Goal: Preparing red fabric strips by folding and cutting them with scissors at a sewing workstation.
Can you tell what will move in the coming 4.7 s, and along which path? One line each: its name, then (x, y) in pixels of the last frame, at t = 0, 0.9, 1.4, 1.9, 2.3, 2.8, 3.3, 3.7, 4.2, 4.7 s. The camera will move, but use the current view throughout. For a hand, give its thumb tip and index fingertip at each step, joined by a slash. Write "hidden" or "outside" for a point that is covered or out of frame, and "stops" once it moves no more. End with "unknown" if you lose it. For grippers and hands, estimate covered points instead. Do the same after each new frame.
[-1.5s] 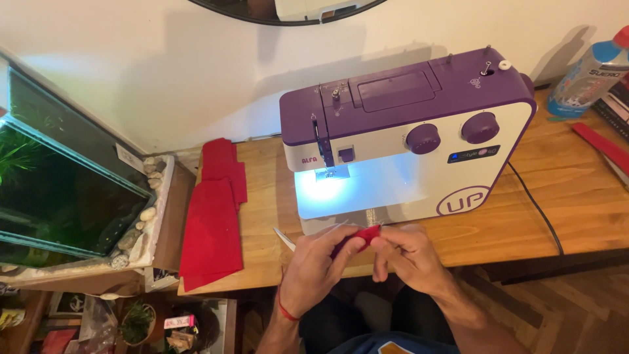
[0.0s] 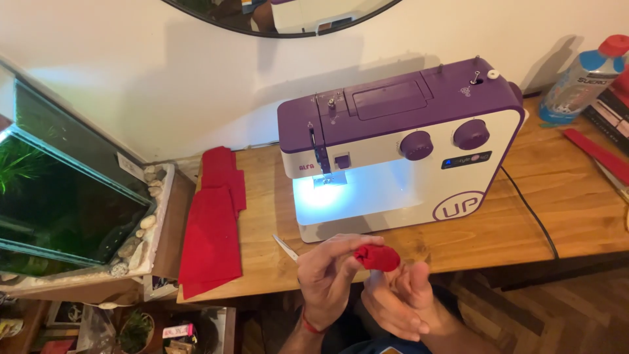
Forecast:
narrow red fabric tube: (377, 258) (366, 226) (357, 239) (356, 240) (367, 265) (354, 264) (334, 251) (331, 243) (344, 240) (351, 240)
left hand: (358, 262)/(369, 242) (368, 253)/(355, 238) (348, 238)/(354, 243) (357, 238)/(358, 240) (345, 241)/(347, 247) (354, 256)/(350, 245) (341, 250)/(329, 238) (341, 248)/(331, 242) (339, 245)/(336, 239) (344, 245)/(336, 241)
right hand: (426, 266)/(362, 268) (371, 242)/(370, 238) (368, 239)/(372, 227) (365, 231)/(374, 240) (391, 241)/(392, 241) (360, 245)/(363, 249) (352, 242)/(349, 237) (339, 238)/(344, 235) (354, 239)/(355, 237) (374, 224)/(371, 229)

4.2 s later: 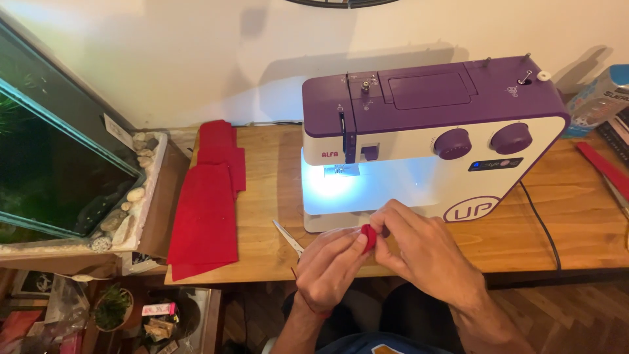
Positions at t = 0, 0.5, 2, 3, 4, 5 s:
narrow red fabric tube: (369, 238) (373, 238) (362, 254) (370, 240) (360, 241) (370, 237)
right hand: (377, 237)/(380, 235) (401, 224)/(397, 228) (376, 231)/(376, 234) (387, 238)/(385, 235) (376, 237)/(374, 234) (395, 231)/(382, 215)

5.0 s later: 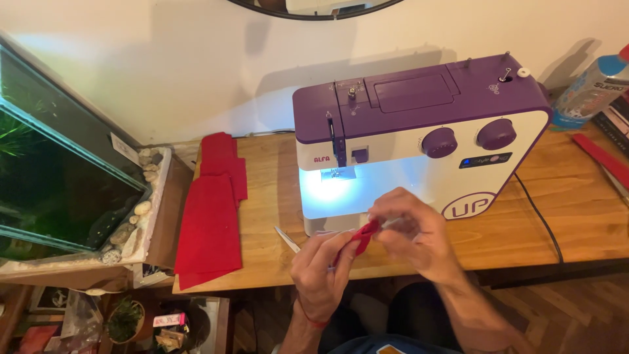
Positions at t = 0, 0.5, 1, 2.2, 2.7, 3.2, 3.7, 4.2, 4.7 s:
narrow red fabric tube: (363, 237) (362, 238) (363, 230) (374, 234) (379, 230) (368, 246) (386, 247) (397, 233) (433, 234)
left hand: (358, 239)/(354, 234) (352, 239)/(347, 238) (349, 239)/(347, 239) (372, 252)/(363, 233) (365, 251)/(356, 232) (365, 251)/(366, 237) (381, 242)/(376, 217) (403, 227)/(395, 203) (437, 218)/(430, 207)
right hand: (385, 229)/(373, 215) (396, 221)/(391, 227) (384, 239)/(389, 223) (379, 233)/(382, 219) (408, 225)/(403, 186) (376, 259)/(369, 232) (386, 253)/(383, 228) (396, 223)/(395, 217) (412, 230)/(419, 219)

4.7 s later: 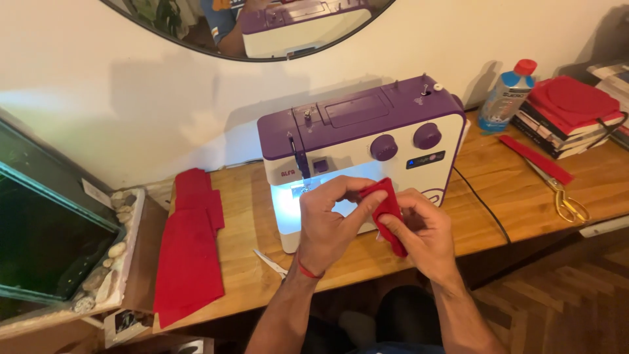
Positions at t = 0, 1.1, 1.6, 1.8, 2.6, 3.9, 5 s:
narrow red fabric tube: (388, 214) (389, 211) (373, 223) (351, 233) (306, 238) (308, 225) (305, 213)
left hand: (387, 198)/(380, 190) (389, 186)/(392, 166) (376, 202)/(373, 157) (346, 195)/(347, 174) (301, 204)/(300, 203) (300, 208)/(296, 202) (279, 184)/(283, 179)
right hand: (372, 216)/(377, 207) (381, 228)/(393, 217) (364, 201)/(373, 193) (345, 216)/(356, 198) (311, 228)/(308, 218) (297, 232)/(308, 212) (298, 229)/(306, 208)

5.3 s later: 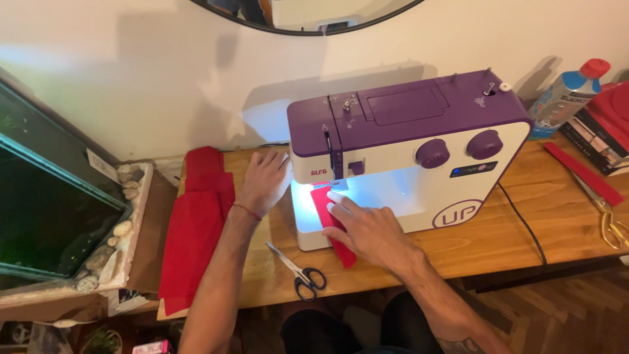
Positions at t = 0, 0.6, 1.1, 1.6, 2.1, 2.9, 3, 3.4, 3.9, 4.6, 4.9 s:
left hand: (287, 168)/(286, 169) (331, 215)/(330, 208) (332, 221)/(330, 200) (324, 217)/(325, 201) (326, 213)/(325, 195) (325, 212)/(326, 193) (325, 212)/(326, 194) (325, 217)/(328, 191) (327, 217)/(329, 191) (326, 217)/(328, 193) (326, 219)/(327, 197)
right hand: (324, 230)/(331, 215) (334, 224)/(332, 216) (337, 218)/(337, 212) (339, 215)/(339, 208) (361, 188)/(358, 179) (356, 187)/(351, 175) (357, 188)/(352, 175) (555, 154)/(525, 164) (526, 98)/(515, 111) (522, 136)/(538, 96) (415, 208)/(410, 187)

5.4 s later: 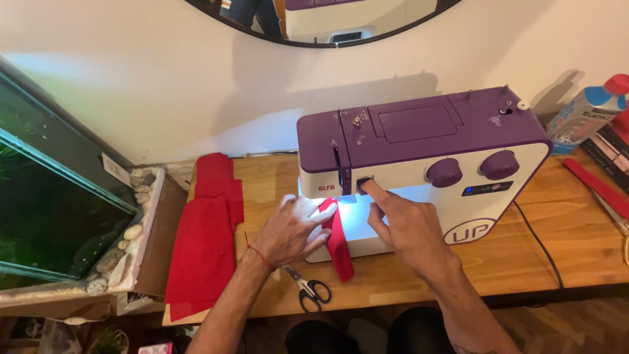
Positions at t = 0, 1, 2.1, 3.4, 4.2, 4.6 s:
left hand: (332, 232)/(334, 215) (331, 233)/(331, 217) (327, 231)/(323, 207) (329, 224)/(324, 200) (330, 259)/(335, 245) (334, 227)/(329, 202)
right hand: (374, 205)/(360, 185) (336, 233)/(340, 223) (332, 233)/(341, 229) (348, 259)/(361, 256) (338, 271)/(340, 248) (339, 271)/(335, 252)

